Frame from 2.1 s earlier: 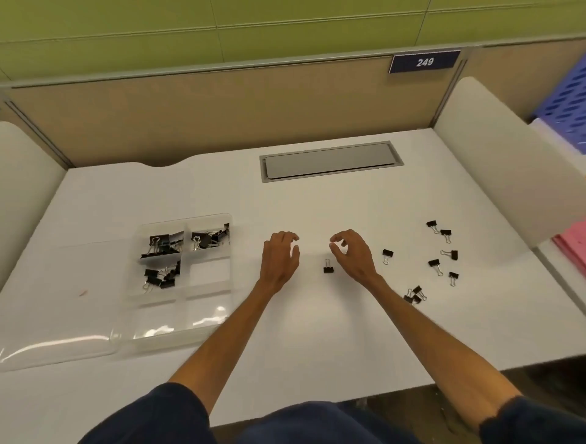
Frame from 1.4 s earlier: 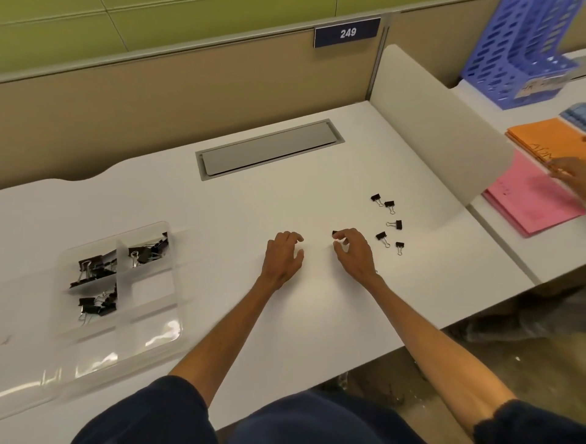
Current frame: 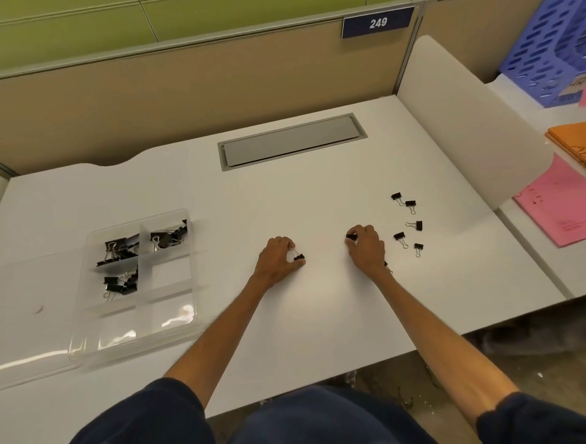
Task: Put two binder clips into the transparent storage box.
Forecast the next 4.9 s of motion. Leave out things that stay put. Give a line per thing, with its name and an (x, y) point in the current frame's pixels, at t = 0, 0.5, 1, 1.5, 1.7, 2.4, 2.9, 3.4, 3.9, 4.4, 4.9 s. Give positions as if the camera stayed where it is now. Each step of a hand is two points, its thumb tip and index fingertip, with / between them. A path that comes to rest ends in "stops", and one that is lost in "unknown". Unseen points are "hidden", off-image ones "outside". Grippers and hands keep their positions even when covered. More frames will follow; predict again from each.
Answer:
black binder clip: (299, 256) (312, 248) (282, 236) (192, 241) (159, 255) (156, 275) (158, 277) (160, 280) stops
black binder clip: (352, 237) (357, 234) (317, 229) (228, 236) (190, 246) (169, 266) (170, 269) (172, 273) stops
left hand: (302, 260)/(292, 250) (316, 255)/(312, 241) (285, 238)/(288, 239) (193, 242)/(194, 241) (162, 255)/(152, 248) (158, 276)/(154, 274) (158, 277)/(153, 276) (176, 261)/(177, 264) (243, 244)/(244, 247) (315, 248)/(315, 249) (366, 246)/(366, 235)
right hand: (350, 240)/(350, 237) (356, 238)/(354, 233) (315, 233)/(315, 228) (227, 240)/(226, 234) (188, 251)/(188, 245) (164, 269)/(166, 266) (162, 275)/(165, 268) (199, 249)/(190, 247) (271, 233)/(264, 227) (344, 242)/(339, 234) (401, 241)/(395, 234)

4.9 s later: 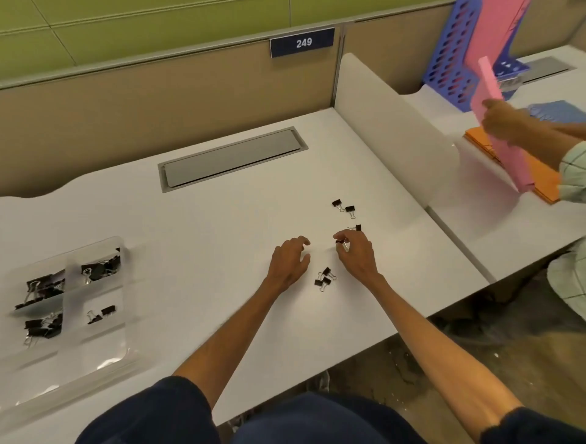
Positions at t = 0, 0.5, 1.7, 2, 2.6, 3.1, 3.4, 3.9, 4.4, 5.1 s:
black binder clip: (342, 243) (342, 243) (335, 238) (320, 235) (253, 235) (177, 252) (123, 275) (82, 311) (84, 312) (88, 314)
black binder clip: (357, 228) (357, 228) (359, 231) (344, 227) (284, 228) (213, 238) (167, 250) (115, 286) (123, 305) (123, 305)
left hand: (307, 255)/(307, 244) (333, 249)/(340, 225) (338, 242)/(337, 235) (322, 237)/(320, 231) (255, 239)/(251, 232) (178, 256)/(172, 249) (124, 277)/(114, 273) (77, 316)/(61, 309) (74, 320)/(59, 317) (104, 295)/(104, 286)
right hand: (341, 246)/(335, 239) (359, 238)/(364, 222) (359, 236)/(359, 227) (345, 233)/(345, 224) (284, 236)/(281, 224) (211, 247)/(208, 236) (161, 260)/(158, 251) (105, 297)/(100, 286) (86, 306)/(88, 294) (141, 267)/(134, 265)

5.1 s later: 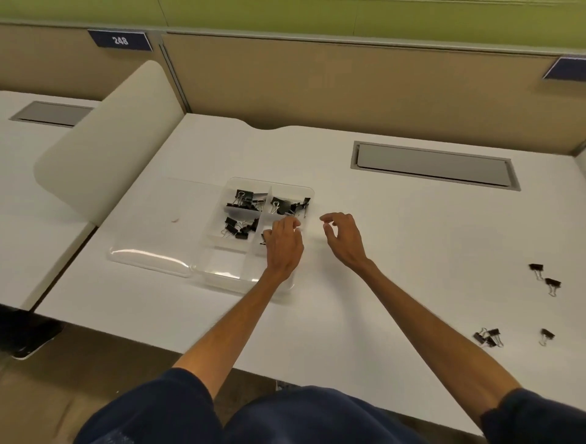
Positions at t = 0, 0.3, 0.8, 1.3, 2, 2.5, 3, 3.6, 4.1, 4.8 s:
black binder clip: (537, 269) (537, 269) (537, 269) (537, 269) (537, 269) (537, 269) (523, 274) (502, 258) (436, 239) (328, 212)
black binder clip: (553, 285) (553, 285) (553, 285) (553, 285) (553, 285) (553, 285) (557, 288) (536, 274) (464, 246) (359, 219)
left hand: (294, 231)/(297, 225) (338, 235)/(338, 228) (398, 255)/(400, 251) (448, 268)/(450, 264) (506, 276)/(509, 265) (527, 272)/(547, 260) (528, 274)/(519, 268) (516, 261)/(499, 255) (447, 241)/(435, 239) (335, 217)/(326, 214)
right hand: (328, 226)/(323, 221) (366, 234)/(360, 229) (446, 259)/(442, 252) (516, 289)/(516, 279) (549, 296)/(568, 288) (551, 290)/(552, 282) (553, 289)/(555, 284) (543, 282)/(538, 269) (474, 256)/(466, 239) (366, 225)/(360, 213)

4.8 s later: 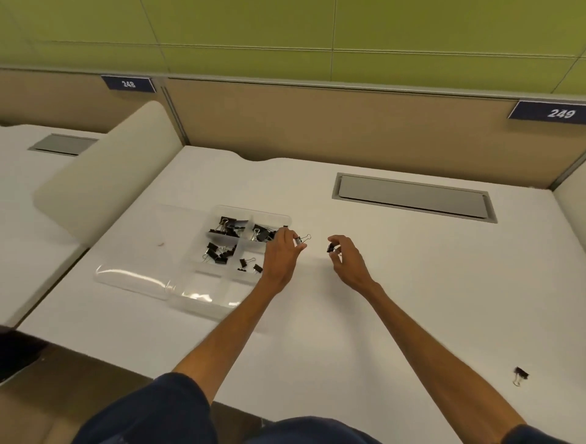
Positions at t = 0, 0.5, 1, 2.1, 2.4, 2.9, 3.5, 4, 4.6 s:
black binder clip: (300, 240) (245, 248) hidden (252, 254) stops
black binder clip: (331, 247) (272, 247) (260, 263) stops
black binder clip: (520, 374) (520, 374) (520, 374) (520, 374) (520, 374) (520, 374) (518, 373) (507, 366) (439, 313)
black binder clip: (464, 370) (464, 370) (464, 370) (464, 370) (464, 370) (464, 370) (467, 362) (465, 347) (410, 303)
left hand: (304, 245)/(295, 241) (249, 251)/(238, 247) (242, 254)/(235, 244) (349, 287)/(354, 289) (389, 315)/(392, 316) (452, 358)/(457, 348) (468, 362)/(471, 366) (472, 357)/(467, 354) (414, 309)/(413, 308)
right hand: (336, 253)/(330, 242) (267, 255)/(272, 237) (260, 255)/(261, 238) (378, 302)/(376, 295) (426, 330)/(423, 321) (508, 379)/(510, 366) (519, 380)/(516, 371) (510, 375)/(506, 362) (444, 321)/(436, 310)

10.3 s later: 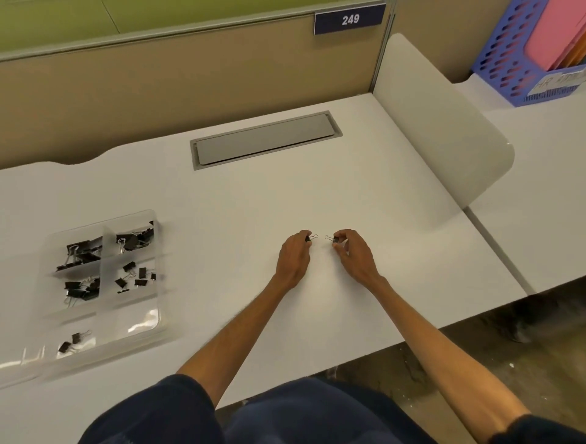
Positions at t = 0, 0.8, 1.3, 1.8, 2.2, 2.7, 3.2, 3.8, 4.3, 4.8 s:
black binder clip: (309, 238) (201, 232) (112, 270) (35, 320) (37, 335) (60, 346) hidden hidden hidden hidden
black binder clip: (336, 239) (232, 230) (150, 253) (69, 296) (59, 320) (83, 337) stops
left hand: (305, 243)/(309, 237) (203, 237)/(199, 226) (116, 270)/(110, 262) (39, 323)/(33, 317) (38, 335)/(35, 332) (20, 347)/(13, 336) (32, 337)/(45, 325) (104, 318)/(113, 311) (105, 342)/(110, 334) outside/(0, 342)
right hand: (337, 245)/(335, 238) (233, 236)/(232, 230) (149, 260)/(147, 254) (64, 303)/(65, 294) (55, 325)/(53, 316) (63, 324)/(56, 319) (89, 305)/(77, 306) (133, 314)/(135, 295) (145, 331)/(147, 312) (45, 331)/(54, 311)

